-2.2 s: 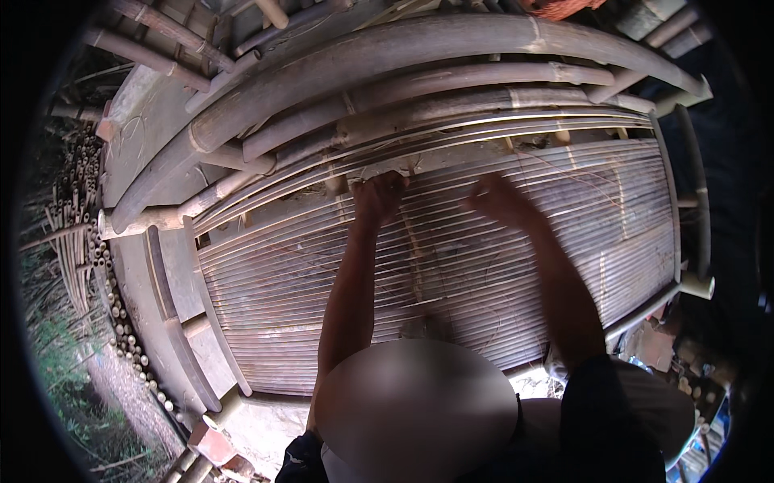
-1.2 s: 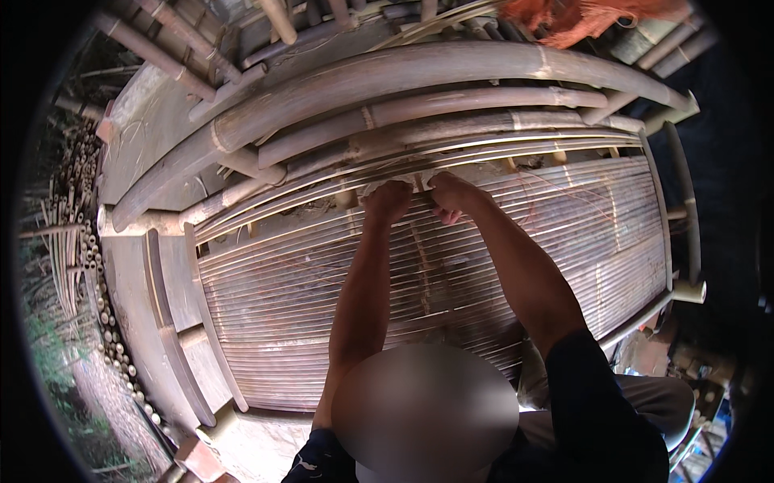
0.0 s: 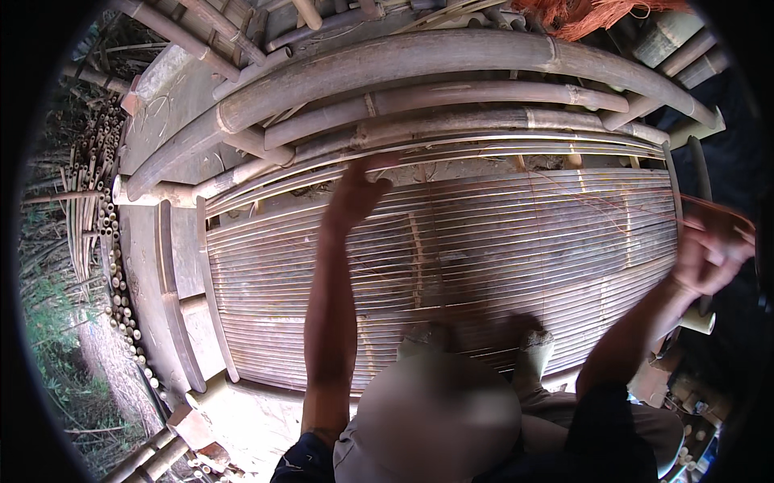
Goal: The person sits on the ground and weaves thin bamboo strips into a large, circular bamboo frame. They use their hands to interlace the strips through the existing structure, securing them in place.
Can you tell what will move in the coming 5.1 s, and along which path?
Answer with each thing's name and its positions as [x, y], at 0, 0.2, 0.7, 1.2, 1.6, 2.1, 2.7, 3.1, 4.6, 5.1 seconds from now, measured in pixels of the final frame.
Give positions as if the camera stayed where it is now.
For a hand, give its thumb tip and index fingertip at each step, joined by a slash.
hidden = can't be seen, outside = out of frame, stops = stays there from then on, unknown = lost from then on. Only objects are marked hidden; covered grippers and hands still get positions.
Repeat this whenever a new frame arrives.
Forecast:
thin orange binding twine: [701, 205] [586, 191] [563, 187] [518, 239] [564, 210] [564, 210] [564, 210] [564, 210] hidden hidden
left hand: [390, 179]/[397, 159] [425, 190]/[421, 186] [426, 185]/[424, 187] [418, 182]/[414, 183] [391, 231]/[398, 205] [347, 296]/[345, 266] [273, 306]/[264, 280] [254, 234]/[247, 221] [271, 207]/[275, 208] [273, 211]/[272, 214]
right hand: [718, 218]/[714, 212] [717, 191]/[703, 169] [663, 102]/[634, 74] [561, 285]/[577, 279] [698, 261]/[697, 248] [494, 290]/[494, 265] [608, 234]/[599, 220] [730, 385]/[716, 346] [274, 207]/[280, 205] [271, 222]/[277, 222]

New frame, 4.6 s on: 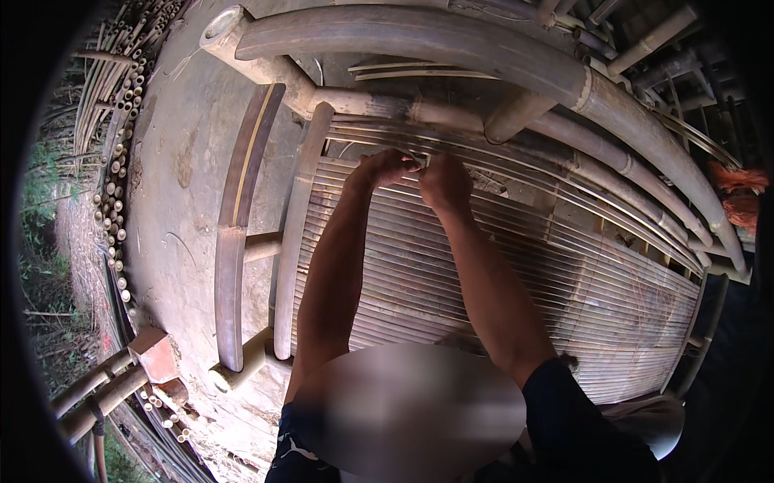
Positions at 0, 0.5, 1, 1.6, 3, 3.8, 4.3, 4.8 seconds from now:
thin orange binding twine: [417, 167] [415, 179] [447, 177] [475, 205] [569, 226] [581, 228] [537, 204] [521, 235]
left hand: [422, 167]/[415, 167] [411, 170]/[402, 171] [431, 166]/[441, 149] [420, 175]/[415, 173] [416, 175]/[410, 142] [417, 166]/[404, 164] [436, 163]/[427, 149] [513, 247]/[523, 225]
right hand: [425, 169]/[434, 170] [425, 188]/[429, 191] [465, 198]/[465, 168] [583, 301]/[602, 281] [654, 265]/[655, 256] [680, 281]/[681, 278] [558, 223]/[557, 218] [529, 236]/[528, 228]

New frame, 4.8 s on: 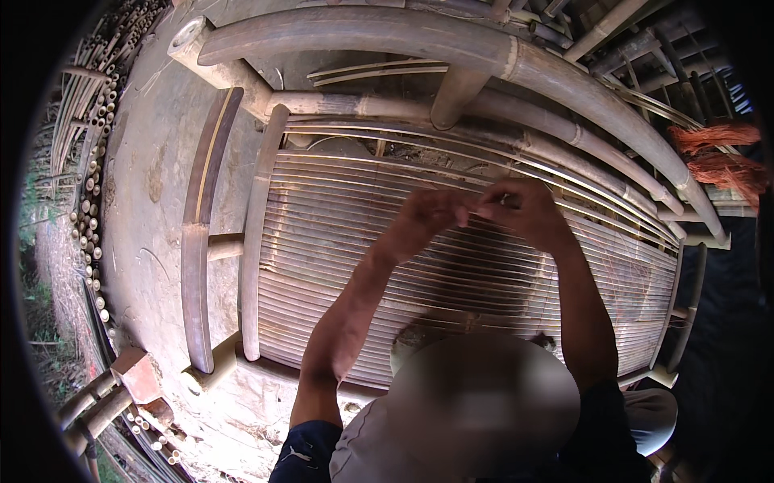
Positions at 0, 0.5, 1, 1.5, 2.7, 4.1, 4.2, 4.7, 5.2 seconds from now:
thin orange binding twine: hidden hidden hidden hidden hidden [587, 259] [625, 277] [647, 273] [616, 244]
thin orange binding twine: [474, 209] [450, 163] [381, 178] [378, 147] [440, 234] hidden hidden hidden hidden
left hand: [466, 221]/[475, 199] [365, 153]/[366, 151] [375, 169]/[373, 160] [360, 141]/[368, 139] [382, 162]/[380, 158] [549, 198]/[530, 188] [547, 201]/[527, 197] [543, 204]/[525, 199] [550, 204]/[534, 200]
right hand: [482, 209]/[481, 203] [483, 166]/[487, 166] [371, 164]/[370, 170] [397, 147]/[389, 132] [489, 278]/[500, 276] [600, 266]/[598, 273] [644, 306]/[636, 303] [660, 311]/[671, 309] [569, 228]/[574, 219]

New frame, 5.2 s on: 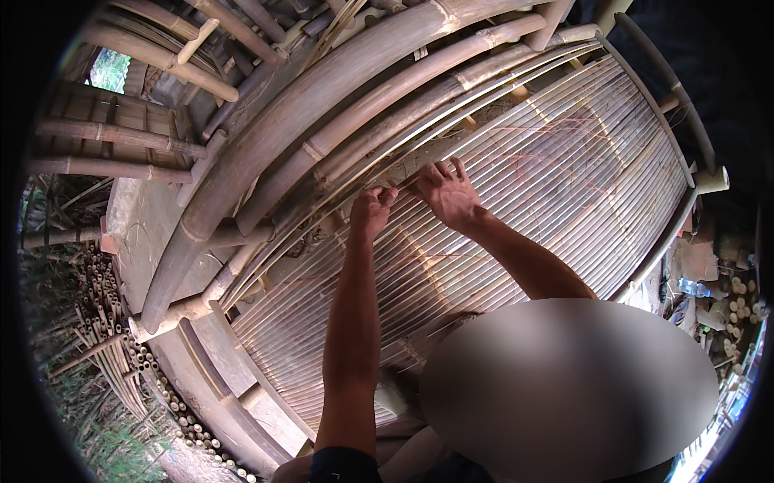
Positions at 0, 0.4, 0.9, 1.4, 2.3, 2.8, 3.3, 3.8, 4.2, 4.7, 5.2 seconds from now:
thin orange binding twine: [496, 139] [544, 162] [537, 198] [446, 147] [434, 154] [512, 158] [449, 129] [409, 159] [413, 160] [398, 193] [399, 184]
left hand: [396, 188]/[387, 195] [396, 188]/[389, 198] [391, 192]/[384, 197] [397, 188]/[391, 195] [394, 192]/[387, 201] [394, 190]/[388, 199] [389, 186]/[389, 196] [388, 188]/[389, 195] [389, 188]/[391, 194] [393, 189]/[395, 181] [374, 189]/[372, 191]
right hand: [419, 195]/[420, 179] [733, 155]/[718, 136] [743, 161]/[735, 141] [458, 128]/[452, 128] [439, 152]/[445, 126] [562, 163]/[557, 151] [467, 101]/[457, 109] [414, 154]/[414, 161] [413, 146]/[422, 152] [386, 196]/[389, 196] [395, 184]/[387, 162]

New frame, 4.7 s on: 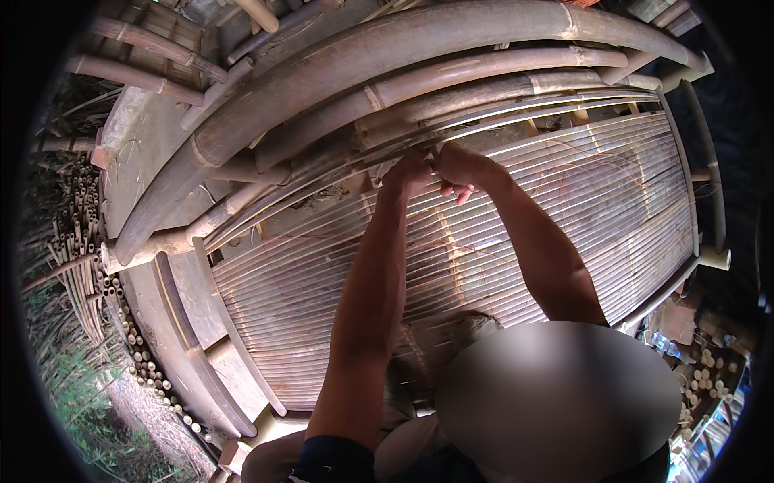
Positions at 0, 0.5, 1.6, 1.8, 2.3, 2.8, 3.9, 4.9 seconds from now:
thin orange binding twine: [441, 169] [451, 159] [543, 148] [521, 213] [510, 257] [511, 247] [588, 180] [543, 187]
left hand: [435, 162]/[438, 154] [420, 156]/[415, 158] [441, 166]/[431, 168] [437, 167]/[431, 172] [445, 166]/[434, 175] [419, 165]/[405, 167] [525, 136]/[510, 145] [516, 127]/[512, 131]
right hand: [432, 168]/[431, 169] [455, 160]/[450, 134] [627, 124]/[608, 99] [572, 247]/[580, 240] [637, 269]/[623, 246] [632, 309]/[639, 305] [698, 154]/[690, 144] [573, 131]/[567, 121]

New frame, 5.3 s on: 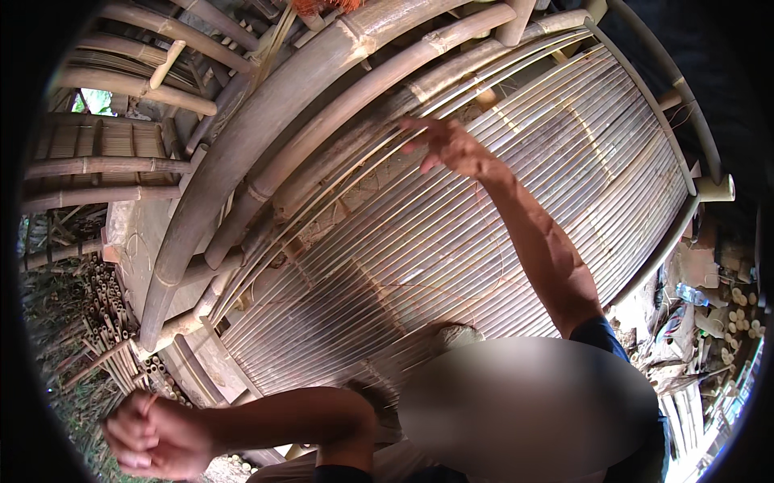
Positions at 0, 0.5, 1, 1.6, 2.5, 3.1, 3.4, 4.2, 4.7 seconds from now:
thin orange binding twine: [466, 205] [436, 269] [474, 213] [490, 236] [491, 210] [491, 210] [491, 210] hidden hidden
left hand: [125, 457]/[148, 459] [338, 226]/[334, 214] [417, 152]/[409, 155] [429, 153]/[428, 160] [436, 176]/[407, 153] [463, 236]/[436, 215] [460, 220]/[419, 213] [466, 163]/[433, 165] [539, 74]/[523, 77]
right hand: [445, 153]/[411, 125] [660, 191]/[665, 174] [610, 224]/[617, 209] [450, 181]/[467, 202] [577, 185]/[565, 188] [651, 210]/[662, 208] [645, 211]/[662, 208] [657, 167]/[658, 148] [588, 68]/[586, 52]

